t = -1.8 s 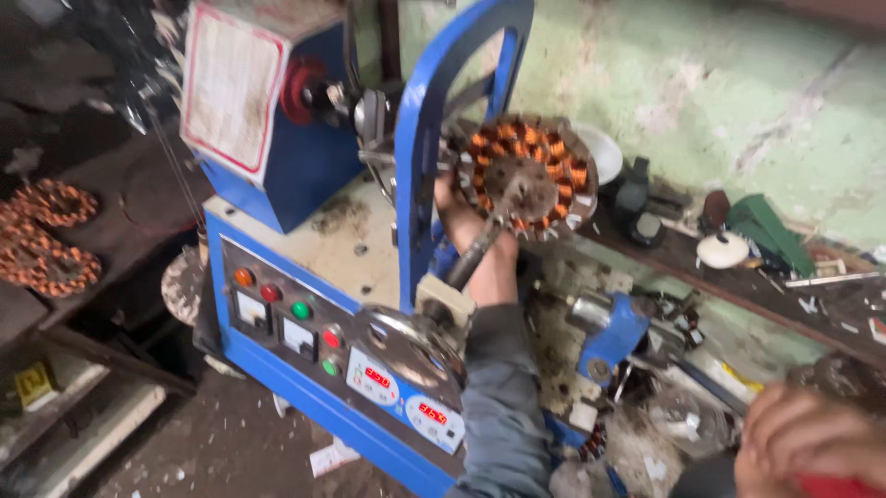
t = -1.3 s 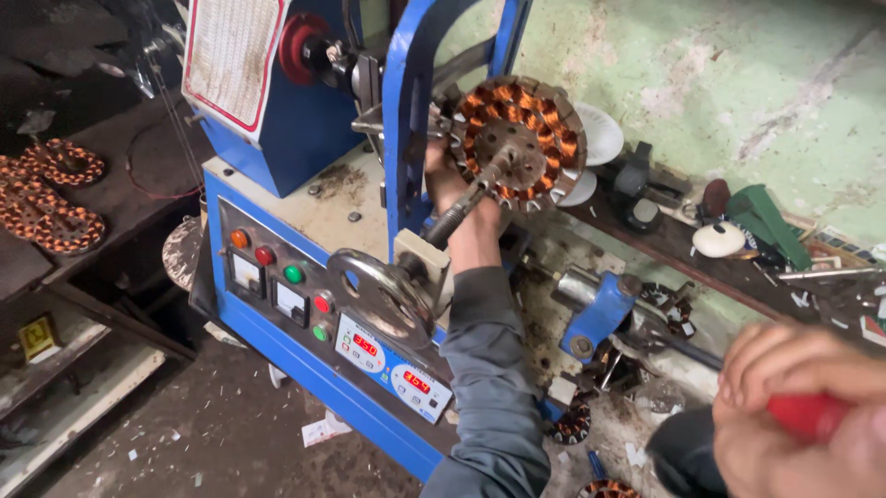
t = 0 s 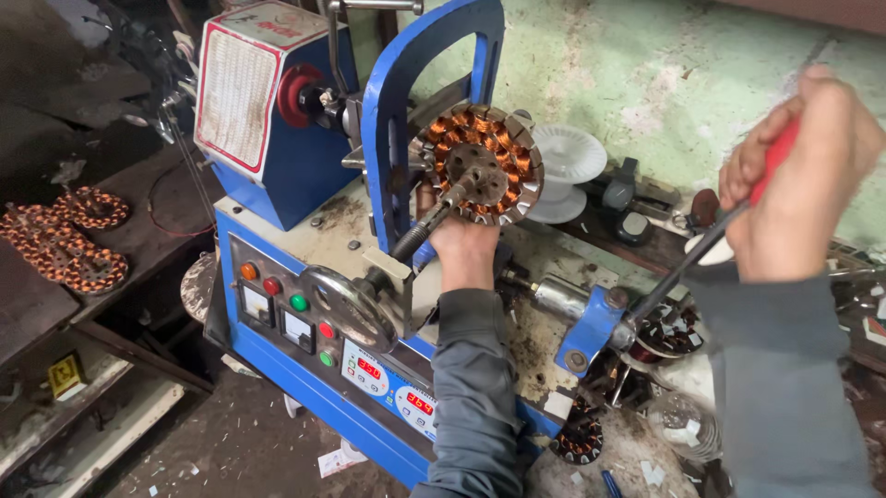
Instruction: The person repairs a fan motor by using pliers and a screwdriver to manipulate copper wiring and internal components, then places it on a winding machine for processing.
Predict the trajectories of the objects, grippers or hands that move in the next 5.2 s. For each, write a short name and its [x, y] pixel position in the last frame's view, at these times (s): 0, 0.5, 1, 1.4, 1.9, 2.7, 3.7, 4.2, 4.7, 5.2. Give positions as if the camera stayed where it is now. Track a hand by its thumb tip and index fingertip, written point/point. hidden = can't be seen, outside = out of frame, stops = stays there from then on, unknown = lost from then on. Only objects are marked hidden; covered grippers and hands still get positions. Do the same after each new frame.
metal lever with red handle: [732, 216] [704, 207] [652, 285] stops
copper-wound stator with dark core: [480, 167] [496, 164] [527, 188] [541, 190] [542, 165] [491, 140] [538, 154] [577, 171] [580, 188] [570, 191]
left hand: [423, 179]/[443, 150] [427, 178]/[447, 146] [425, 169]/[446, 141] [435, 160]/[453, 136] [455, 178]/[461, 161] [359, 417]/[337, 378] [172, 329]/[169, 320] [171, 140]/[158, 135] [180, 120]/[169, 123] [182, 111]/[185, 117]
right hand: [820, 84]/[782, 140] [769, 81]/[737, 118] [451, 118]/[432, 111] [449, 143]/[431, 136] [450, 141]/[428, 139] [434, 163]/[422, 149] [454, 122]/[442, 110] [481, 148]/[469, 143] [493, 152]/[487, 152] [454, 146]/[452, 152]

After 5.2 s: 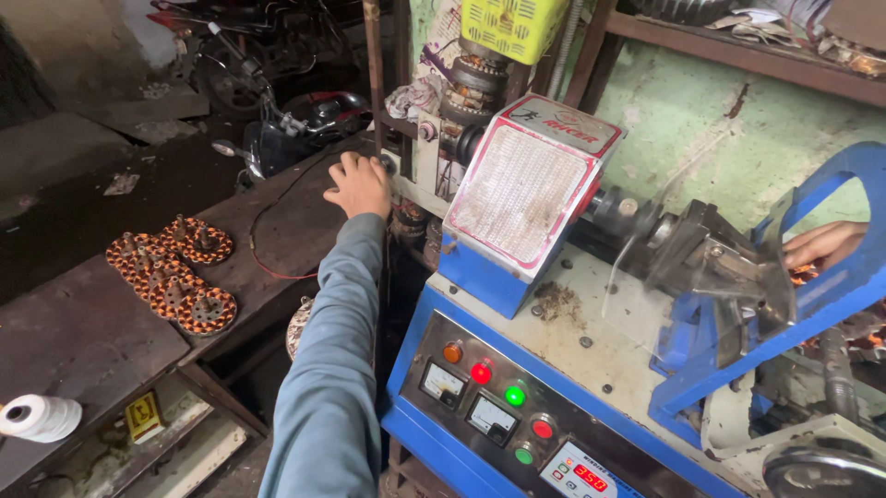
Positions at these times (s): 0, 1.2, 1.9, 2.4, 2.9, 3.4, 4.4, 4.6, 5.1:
copper-wound stator with dark core: [833, 311] [650, 208] hidden hidden hidden hidden hidden hidden hidden
left hand: [375, 160]/[371, 165] outside outside outside outside outside outside outside outside

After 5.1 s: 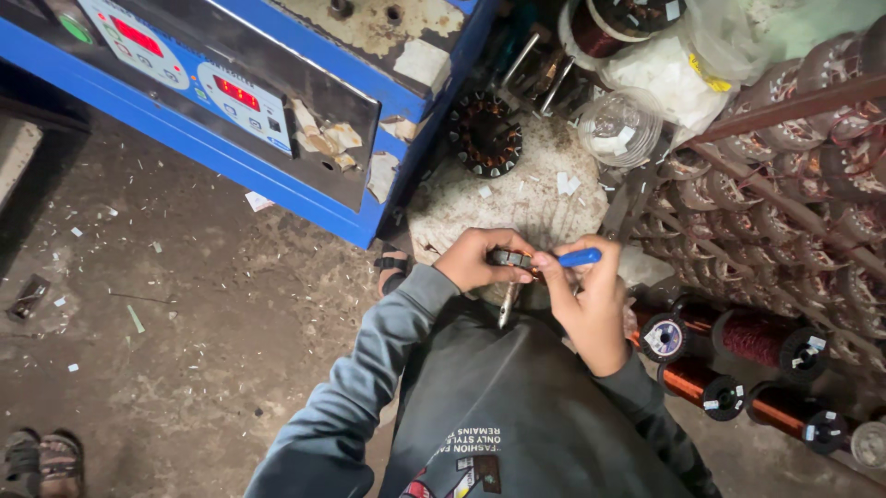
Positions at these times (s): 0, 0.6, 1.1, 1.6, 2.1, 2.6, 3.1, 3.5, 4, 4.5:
small blue-handled screwdriver: [565, 261] [588, 304] [629, 286] [613, 305] [598, 197] [553, 208] stops
small white insulation paper piece: hidden hidden hidden hidden hidden [538, 217] [570, 246] [561, 281] [550, 286] [553, 278]
left hand: [528, 283]/[534, 258] [535, 284]/[540, 260] [542, 279]/[543, 259] [551, 274]/[548, 251] [523, 292]/[514, 271] [532, 287]/[522, 263] [528, 289]/[525, 260] [530, 286]/[526, 263] [525, 291]/[529, 266] [538, 285]/[536, 259]
right hand: [544, 260]/[574, 249] [575, 297]/[609, 295] [614, 279]/[652, 274] [585, 293]/[623, 293] [577, 193]/[594, 195] [535, 223]/[531, 209] [579, 246]/[581, 240] [573, 278]/[570, 275] [565, 289]/[561, 287] [564, 287]/[558, 280]

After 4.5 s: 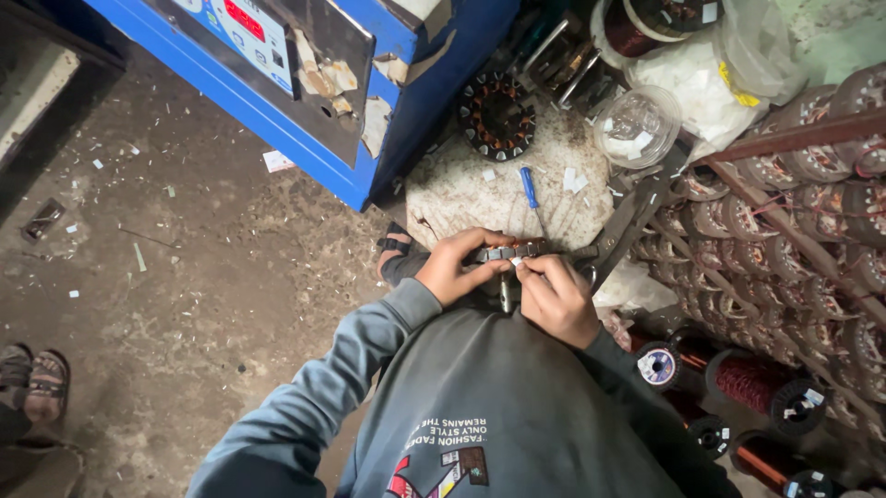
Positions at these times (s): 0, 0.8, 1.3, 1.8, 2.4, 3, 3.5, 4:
left hand: [502, 268]/[505, 242] [515, 266]/[518, 239] [502, 268]/[520, 236] [503, 266]/[524, 236] [509, 268]/[517, 237] [505, 270]/[516, 236] [514, 266]/[512, 237] [510, 264]/[507, 240]
right hand: [526, 273]/[520, 263] [531, 276]/[522, 266] [526, 270]/[519, 260] [532, 273]/[523, 258] [535, 279]/[523, 259] [519, 268]/[522, 262] [516, 268]/[529, 228] [514, 265]/[527, 232]

